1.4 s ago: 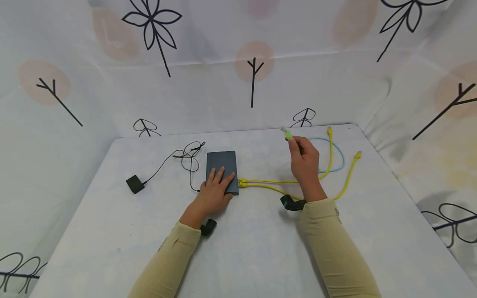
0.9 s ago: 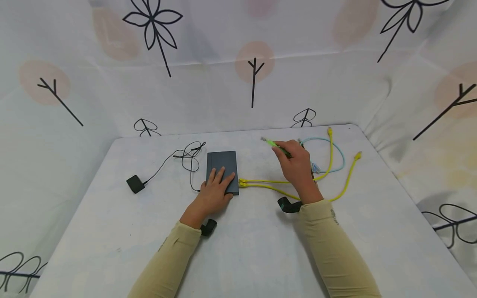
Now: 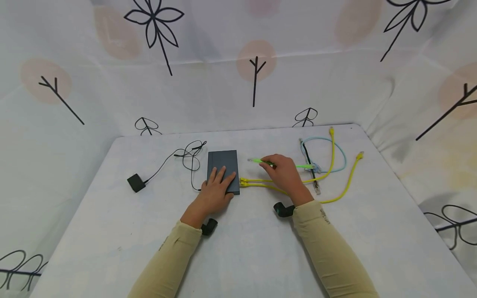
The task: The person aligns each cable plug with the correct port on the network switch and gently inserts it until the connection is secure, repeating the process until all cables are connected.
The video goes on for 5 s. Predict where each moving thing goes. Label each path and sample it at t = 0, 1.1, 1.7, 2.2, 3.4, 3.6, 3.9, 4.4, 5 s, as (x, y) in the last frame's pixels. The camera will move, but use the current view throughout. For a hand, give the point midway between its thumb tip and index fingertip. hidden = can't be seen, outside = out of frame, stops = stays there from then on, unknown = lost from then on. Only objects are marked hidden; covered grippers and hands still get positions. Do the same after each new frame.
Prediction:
green ethernet cable: (274, 165) (278, 172) (276, 175) (275, 176) (273, 175) (274, 175) (271, 175) (269, 174) (267, 174)
right hand: (267, 164) (261, 173) (260, 177) (258, 177) (256, 177) stops

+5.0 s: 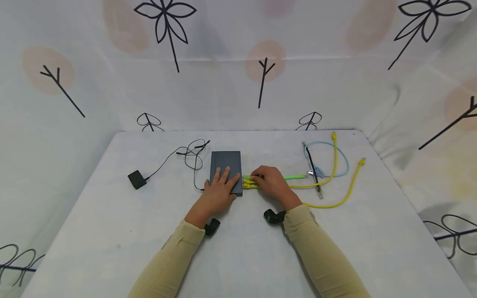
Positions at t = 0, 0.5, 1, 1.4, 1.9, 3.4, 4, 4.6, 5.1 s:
black ethernet cable: (313, 169) (313, 169) (313, 169) (313, 169) (313, 169) (310, 158) (313, 161) (314, 160) (317, 158)
right hand: (257, 178) (257, 178) (257, 178) (259, 178) (268, 170) (317, 156) (322, 162) (322, 158) (324, 159)

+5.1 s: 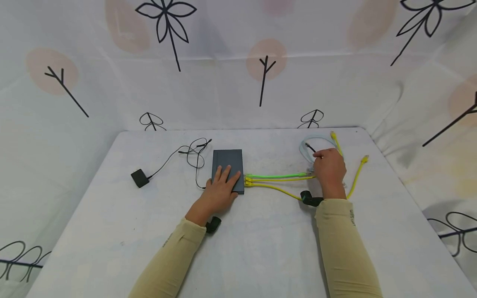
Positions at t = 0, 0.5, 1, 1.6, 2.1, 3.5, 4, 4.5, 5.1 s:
black ethernet cable: (319, 156) (328, 151) (343, 141) (347, 139) (330, 136) (283, 156) (275, 158) (275, 166) (275, 170)
right hand: (326, 157) (332, 145) (356, 133) (352, 129) (333, 131) (276, 153) (266, 158) (264, 167) (263, 172)

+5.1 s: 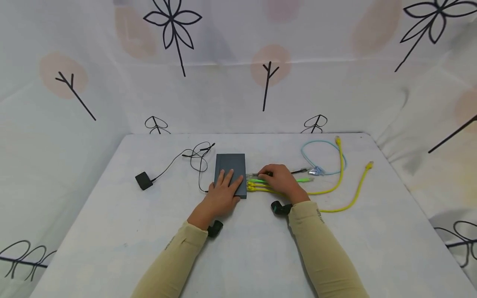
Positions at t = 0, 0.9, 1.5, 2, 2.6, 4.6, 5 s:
right hand: (265, 176) (263, 177) (262, 178) (261, 177) (262, 177) (305, 159) (316, 157)

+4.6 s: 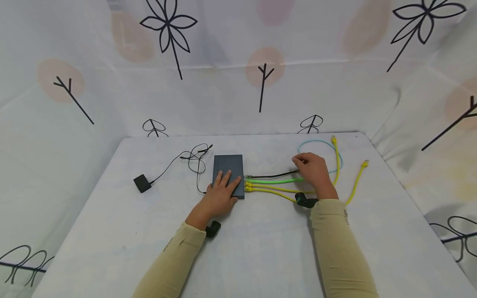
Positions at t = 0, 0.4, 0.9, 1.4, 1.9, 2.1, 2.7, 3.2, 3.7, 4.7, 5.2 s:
light blue ethernet cable: (320, 141) (320, 141) (320, 141) (320, 141) (321, 140) (319, 141) (312, 143) (300, 200) (290, 180) (281, 148) (280, 147)
right hand: (301, 159) (312, 156) (319, 159) (320, 163) (320, 162) (319, 161) (311, 155) (317, 143) (325, 138) (272, 172) (272, 173)

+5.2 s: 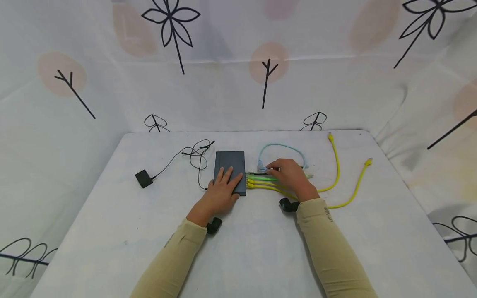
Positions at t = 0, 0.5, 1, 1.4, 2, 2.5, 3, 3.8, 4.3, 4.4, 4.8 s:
light blue ethernet cable: (283, 145) (282, 145) (284, 147) (283, 148) (279, 166) (288, 191) (279, 191) (273, 190) stops
right hand: (274, 171) (274, 171) (277, 174) (276, 169) (296, 144) (293, 145) (272, 160) (261, 166) stops

